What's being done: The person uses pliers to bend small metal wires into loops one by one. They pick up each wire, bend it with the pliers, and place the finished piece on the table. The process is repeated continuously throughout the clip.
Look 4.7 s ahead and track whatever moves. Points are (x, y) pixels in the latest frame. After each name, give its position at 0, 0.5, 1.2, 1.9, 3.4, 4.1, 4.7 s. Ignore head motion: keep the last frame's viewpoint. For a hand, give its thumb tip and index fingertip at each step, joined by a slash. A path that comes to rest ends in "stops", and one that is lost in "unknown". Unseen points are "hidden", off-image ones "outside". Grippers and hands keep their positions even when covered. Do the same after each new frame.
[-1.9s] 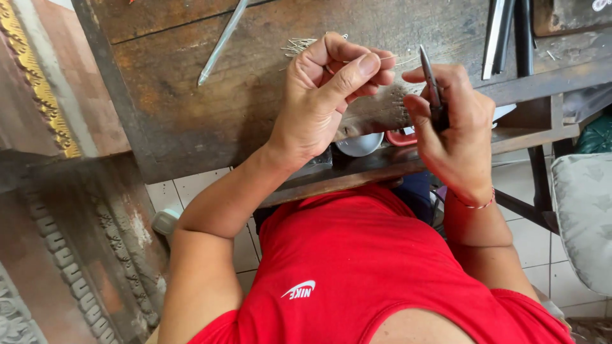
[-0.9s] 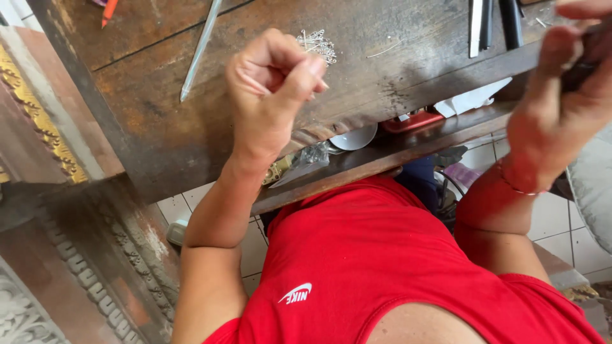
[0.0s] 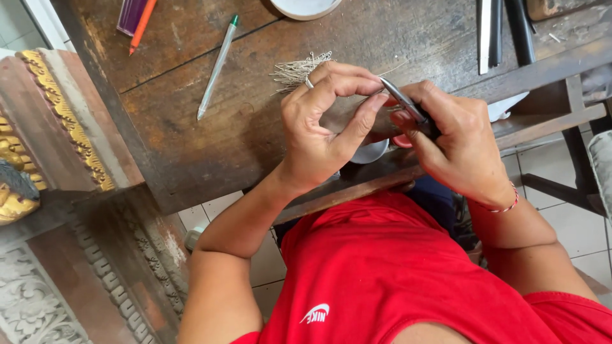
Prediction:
small metal pliers with dark handles: (413, 109) (402, 99) (423, 105) (418, 116) (440, 79) (405, 134) (402, 135)
thin silver wire: (380, 80) (359, 76) (386, 104) (370, 85) hidden (367, 105) (356, 109)
left hand: (382, 97)/(377, 91) (364, 89)/(363, 87) (372, 106)/(371, 104) (373, 88)/(368, 87) (351, 79)/(355, 79) (363, 103)/(371, 107) (368, 112)/(366, 113)
right hand: (420, 127)/(393, 104) (403, 98)/(383, 79) (426, 82)/(404, 69) (418, 89)/(402, 80) (390, 109)/(418, 60) (389, 153)/(370, 160) (394, 157)/(380, 171)

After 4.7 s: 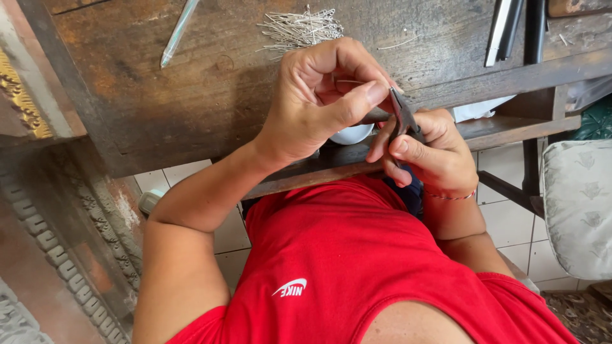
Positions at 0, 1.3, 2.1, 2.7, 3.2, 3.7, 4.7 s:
small metal pliers with dark handles: (405, 120) (414, 126) (411, 125) (406, 121) (401, 116) (421, 118) (404, 111)
thin silver wire: (363, 83) (369, 100) (373, 102) (378, 96) (382, 93) (381, 91) (376, 97)
left hand: (381, 89)/(378, 89) (381, 102)/(379, 100) (380, 103)/(378, 104) (378, 104)/(375, 104) (379, 100)/(380, 103) (372, 91)/(370, 97) (367, 98)/(371, 105)
right hand: (394, 143)/(374, 156) (393, 141)/(372, 133) (391, 141)/(372, 116) (394, 121)/(392, 132) (397, 122)/(391, 109) (423, 113)/(414, 83) (391, 115)/(402, 61)

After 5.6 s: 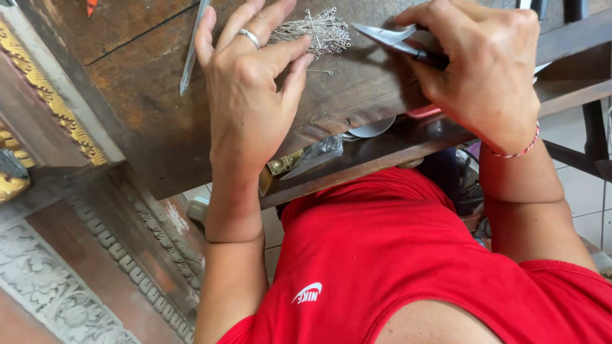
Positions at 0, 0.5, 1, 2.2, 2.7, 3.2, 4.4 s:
small metal pliers with dark handles: (402, 42) (465, 99) (481, 69) (482, 42) (429, 84) (418, 107) (429, 102)
thin silver wire: hidden hidden hidden hidden (372, 55) (362, 82) (387, 80)
left hand: (305, 52)/(313, 48) (404, 93)/(416, 50) (396, 72)/(395, 81) (342, 83)/(347, 40) (372, 64)/(375, 71) (380, 95)/(383, 91) (388, 97)/(382, 98)
right hand: (401, 43)/(398, 23) (435, 84)/(425, 94) (429, 65)/(469, 39) (448, 41)/(442, 20) (400, 82)/(393, 60) (401, 133)/(381, 140) (402, 114)/(394, 117)

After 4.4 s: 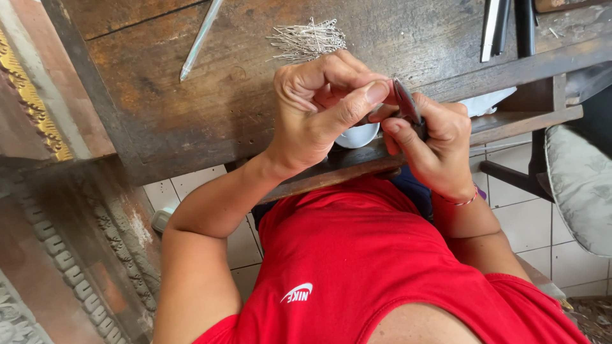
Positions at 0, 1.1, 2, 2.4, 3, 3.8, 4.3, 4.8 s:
small metal pliers with dark handles: (410, 109) (410, 108) (419, 107) (415, 111) (417, 92) (418, 90) (419, 87) (419, 82)
thin silver wire: (377, 84) (369, 89) (384, 86) (389, 84) (375, 78) (381, 82) (383, 77) (378, 59)
left hand: (380, 91)/(375, 92) (382, 88)/(377, 89) (382, 90)/(388, 84) (379, 93)/(384, 84) (376, 79)/(381, 74) (378, 88)/(387, 82) (382, 84)/(387, 81) (374, 74)/(379, 64)
right hand: (388, 116)/(379, 121) (387, 111)/(384, 123) (396, 111)/(389, 109) (404, 104)/(403, 108) (433, 94)/(414, 44) (387, 91)/(413, 37) (406, 72)/(405, 46) (415, 69)/(404, 43)

